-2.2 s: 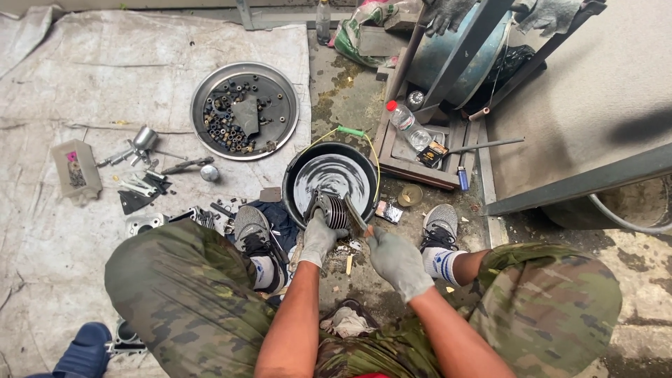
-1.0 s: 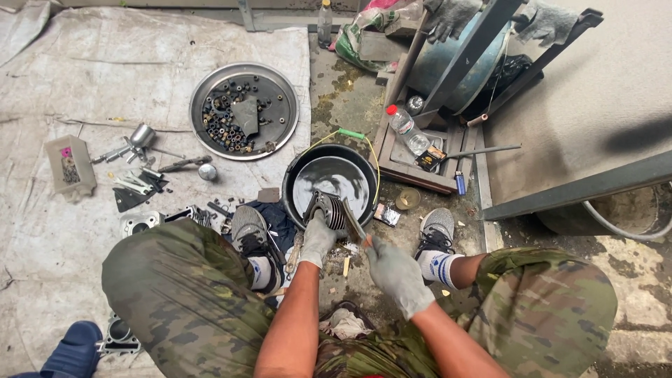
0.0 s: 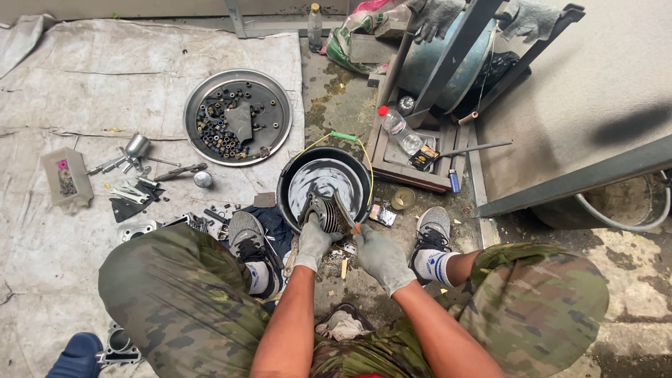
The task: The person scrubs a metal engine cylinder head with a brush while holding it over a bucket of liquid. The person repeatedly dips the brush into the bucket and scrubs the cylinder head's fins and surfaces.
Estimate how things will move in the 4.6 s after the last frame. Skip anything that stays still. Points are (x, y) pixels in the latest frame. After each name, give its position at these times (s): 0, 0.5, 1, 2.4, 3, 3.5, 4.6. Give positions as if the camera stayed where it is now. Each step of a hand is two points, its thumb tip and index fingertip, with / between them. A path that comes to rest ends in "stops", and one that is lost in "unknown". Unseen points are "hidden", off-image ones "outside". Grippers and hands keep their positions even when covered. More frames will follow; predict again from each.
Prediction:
right hand: (349, 237)/(353, 231) (346, 247)/(353, 242) (354, 255)/(359, 246) (359, 247)/(361, 239) (347, 248)/(353, 239) (346, 241)/(352, 232) (349, 252)/(354, 241)

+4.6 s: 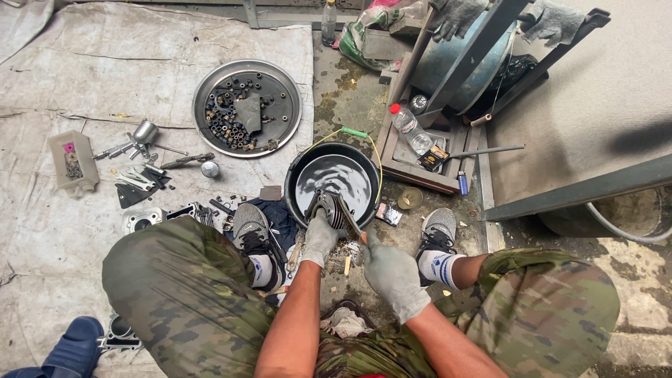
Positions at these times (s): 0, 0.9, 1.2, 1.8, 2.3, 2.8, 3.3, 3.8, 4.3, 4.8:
wooden-handled scrub brush: (350, 218) (345, 208) (349, 216) (348, 212) (348, 222) (348, 215) (348, 203) (359, 205) (353, 200) (351, 205)
right hand: (360, 250)/(364, 238) (352, 240)/(358, 231) (356, 253)/(363, 243) (351, 243)/(357, 238) (357, 257)/(364, 243) (356, 252)/(362, 241) (354, 235)/(360, 226) (367, 218)/(370, 221) (359, 210)/(361, 215) (360, 231)/(362, 226)

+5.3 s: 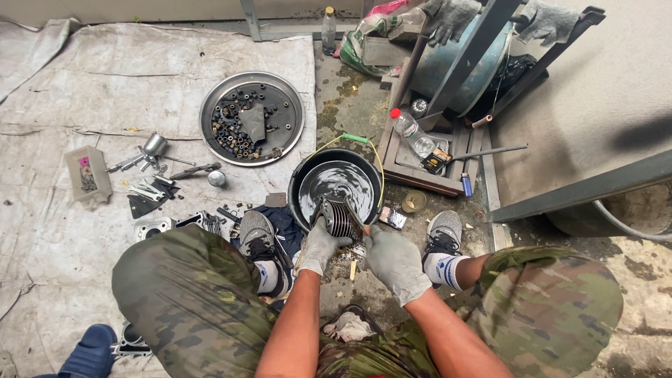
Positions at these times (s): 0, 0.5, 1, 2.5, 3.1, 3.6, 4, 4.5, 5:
wooden-handled scrub brush: (355, 215) (345, 205) (350, 209) (349, 216) (346, 205) (349, 210) (348, 212) (346, 213) (342, 199)
right hand: (364, 239)/(365, 235) (350, 232)/(354, 225) (359, 230)/(362, 224) (356, 242)/(360, 235) (352, 234)/(356, 223) (355, 234)/(357, 227) (352, 236)/(355, 227) (350, 242)/(354, 232) (351, 237)/(356, 219)

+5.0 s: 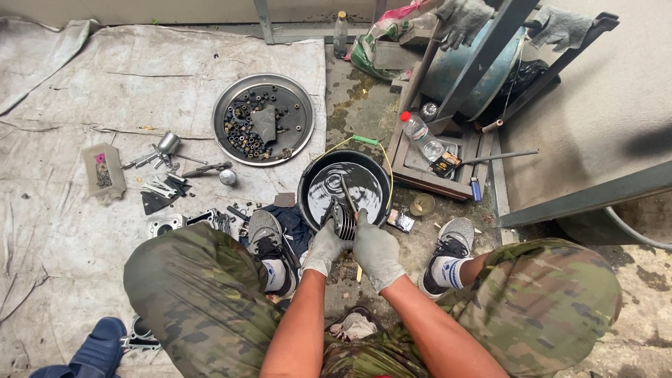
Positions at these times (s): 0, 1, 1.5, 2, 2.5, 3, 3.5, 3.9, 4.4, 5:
wooden-handled scrub brush: (349, 196) (350, 209) (349, 204) (356, 209) (366, 215) (361, 211) (355, 199) (355, 205) (354, 195) (354, 204)
right hand: (356, 234)/(362, 217) (357, 240)/(362, 228) (355, 238)/(360, 226) (362, 232)/(365, 224) (371, 233)/(373, 233) (366, 238)/(369, 230) (360, 228)/(366, 219) (360, 234)/(366, 228) (358, 222)/(364, 214) (359, 232)/(363, 224)

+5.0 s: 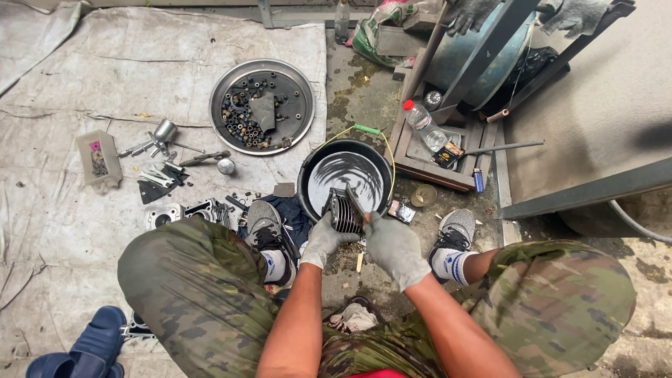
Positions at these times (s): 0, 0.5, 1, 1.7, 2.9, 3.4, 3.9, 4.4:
right hand: (360, 233)/(364, 224) (359, 235)/(363, 225) (358, 232)/(364, 224) (358, 229)/(362, 218) (365, 219)/(366, 212) (360, 221)/(363, 211) (367, 217)/(372, 217) (361, 221)/(365, 216)

